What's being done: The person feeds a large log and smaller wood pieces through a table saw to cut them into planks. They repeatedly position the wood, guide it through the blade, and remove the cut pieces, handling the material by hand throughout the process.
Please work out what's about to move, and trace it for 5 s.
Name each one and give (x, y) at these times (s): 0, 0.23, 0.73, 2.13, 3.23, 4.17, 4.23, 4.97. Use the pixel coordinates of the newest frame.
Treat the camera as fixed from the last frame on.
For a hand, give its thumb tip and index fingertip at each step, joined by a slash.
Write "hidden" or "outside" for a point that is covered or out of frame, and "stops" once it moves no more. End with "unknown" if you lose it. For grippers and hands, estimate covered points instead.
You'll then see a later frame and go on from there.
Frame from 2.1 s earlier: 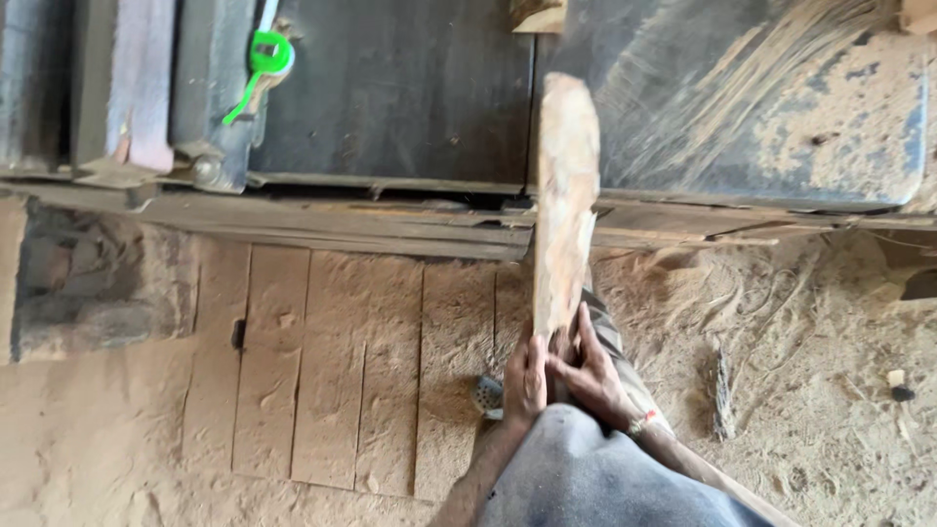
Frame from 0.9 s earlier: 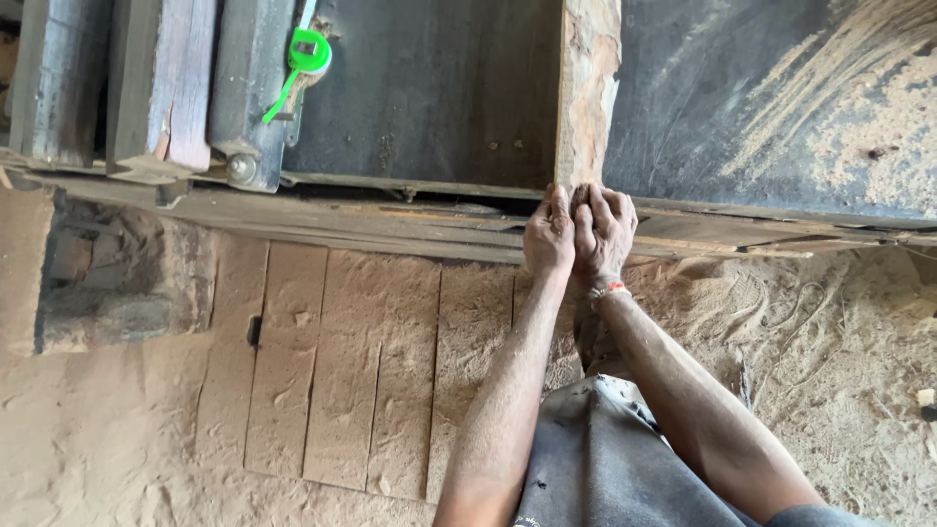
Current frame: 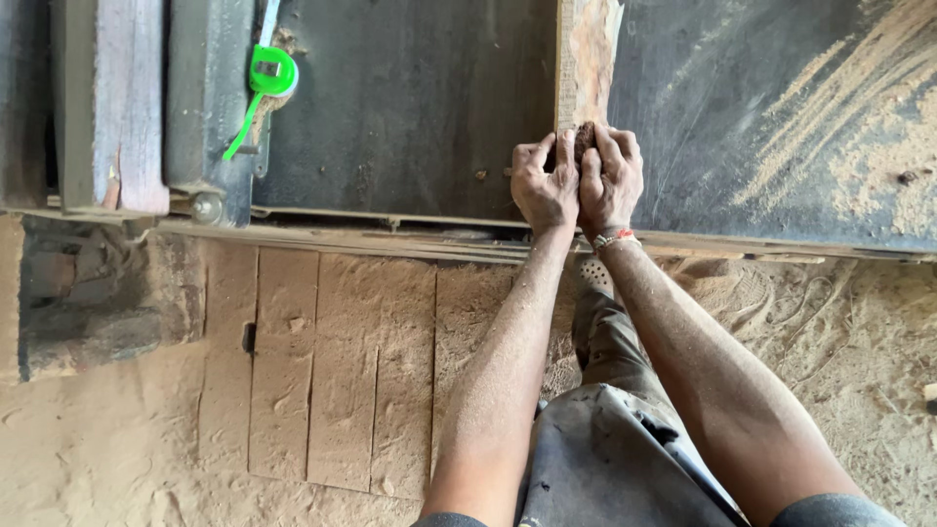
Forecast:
narrow bark-covered wood slab: (587, 51) (592, 25) outside outside hidden hidden hidden hidden
wide plank with bark stub: hidden hidden hidden (876, 59) (563, 132) (565, 87) (566, 84) (580, 15)
left hand: (570, 135)/(554, 138) (575, 92)/(560, 100) (564, 2)/(560, 19) (563, 169)/(554, 171) (532, 290)/(534, 278) (553, 201)/(523, 194) (553, 195)/(523, 190) (546, 62)/(543, 58)
right hand: (592, 150)/(597, 128) (597, 110)/(600, 88) (607, 16)/outside (851, 113)/(902, 100) (562, 304)/(597, 275) (587, 209)/(603, 191) (589, 204)/(604, 187) (622, 69)/(623, 53)

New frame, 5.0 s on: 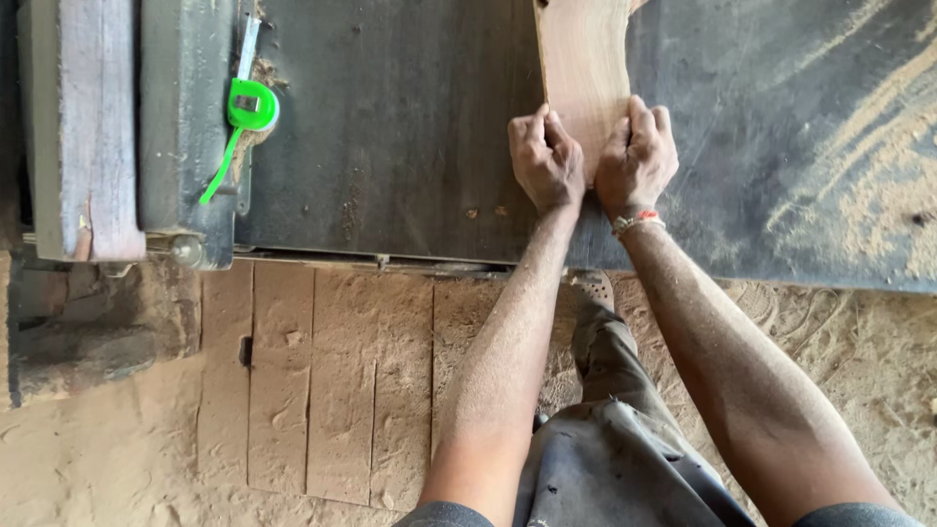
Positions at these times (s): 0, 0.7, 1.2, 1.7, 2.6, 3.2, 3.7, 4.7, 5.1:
wide plank with bark stub: (584, 51) (575, 9) (567, 13) (567, 13) (567, 13) hidden hidden hidden hidden
curved knotty plank with yellow edge: hidden hidden outside (908, 131) (551, 347) (573, 163) (584, 96) (620, 83) (562, 249)
left hand: (550, 112)/(546, 106) (542, 77)/(539, 76) (556, 216)/(554, 220) (585, 245)/(576, 259) (550, 444)/(585, 427) (579, 354)/(564, 318) (595, 276)/(586, 234) (598, 241)/(590, 191) (580, 418)/(559, 383)
right hand: (629, 119)/(630, 101) (650, 55)/(652, 28) outside (818, 229)/(849, 235) (568, 493)/(597, 434) (573, 282)/(622, 264) (588, 193)/(636, 196) (610, 155)/(642, 158) (565, 357)/(601, 346)

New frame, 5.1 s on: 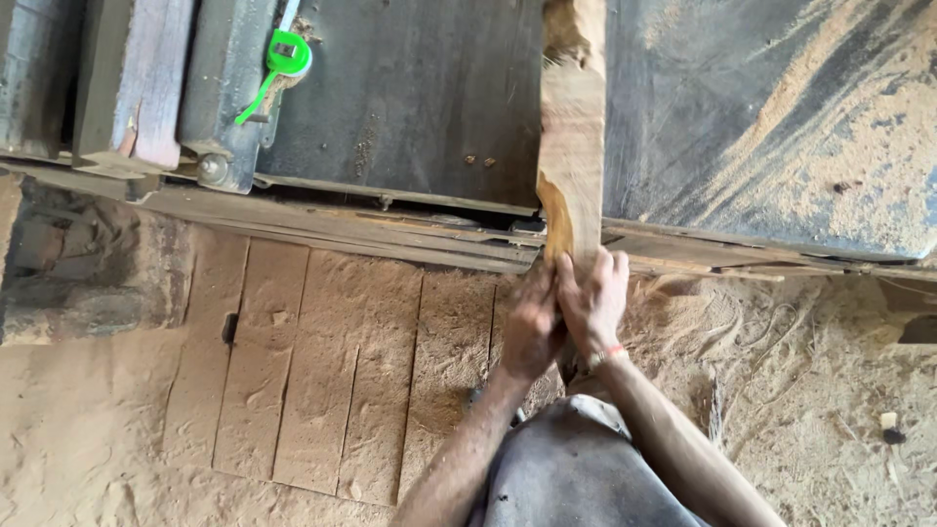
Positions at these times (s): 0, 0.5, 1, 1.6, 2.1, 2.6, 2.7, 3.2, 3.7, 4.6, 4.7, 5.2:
curved knotty plank with yellow edge: (572, 139) (563, 85) (575, 42) outside outside outside outside outside hidden hidden hidden hidden
pale plank with one wavy edge: hidden hidden hidden hidden hidden outside outside (854, 107) (573, 229) (577, 100) (578, 95) (585, 43)
left hand: (576, 298)/(560, 267) (555, 231)/(548, 198) (569, 166)/(564, 126) (564, 79)/(562, 49) (606, 197)/(606, 180) (598, 202)/(601, 192) (600, 203)/(602, 192) (619, 198)/(624, 191) (557, 341)/(566, 328) (556, 210)/(535, 200) (557, 205)/(537, 193) (569, 147)/(548, 136)
right hand: (564, 259)/(594, 254) (558, 177)/(586, 184) (587, 105)/(590, 118) (612, 28)/(606, 26) (848, 163)/(841, 178) outside outside (775, 197)/(843, 198) (572, 381)/(624, 334) (597, 216)/(611, 197) (600, 209)/(615, 191) (613, 150)/(625, 132)

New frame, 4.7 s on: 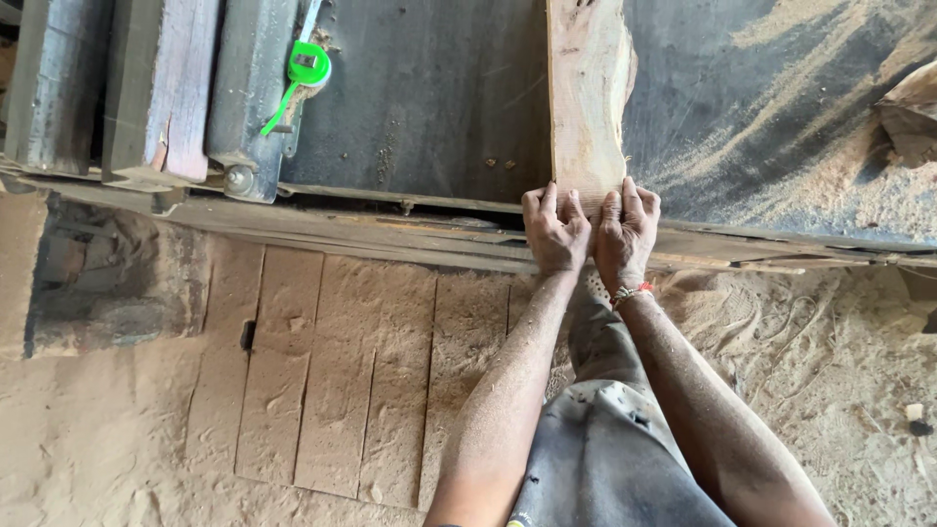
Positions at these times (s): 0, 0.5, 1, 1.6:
pale plank with one wavy edge: (589, 88) (594, 40) (602, 13) outside
left hand: (573, 192)/(553, 182) (581, 138)/(561, 128) (586, 79)/(568, 72) (580, 26)/(572, 24)
right hand: (613, 194)/(626, 177) (623, 139)/(633, 122) (631, 75)/(641, 64) (636, 18)/(639, 11)

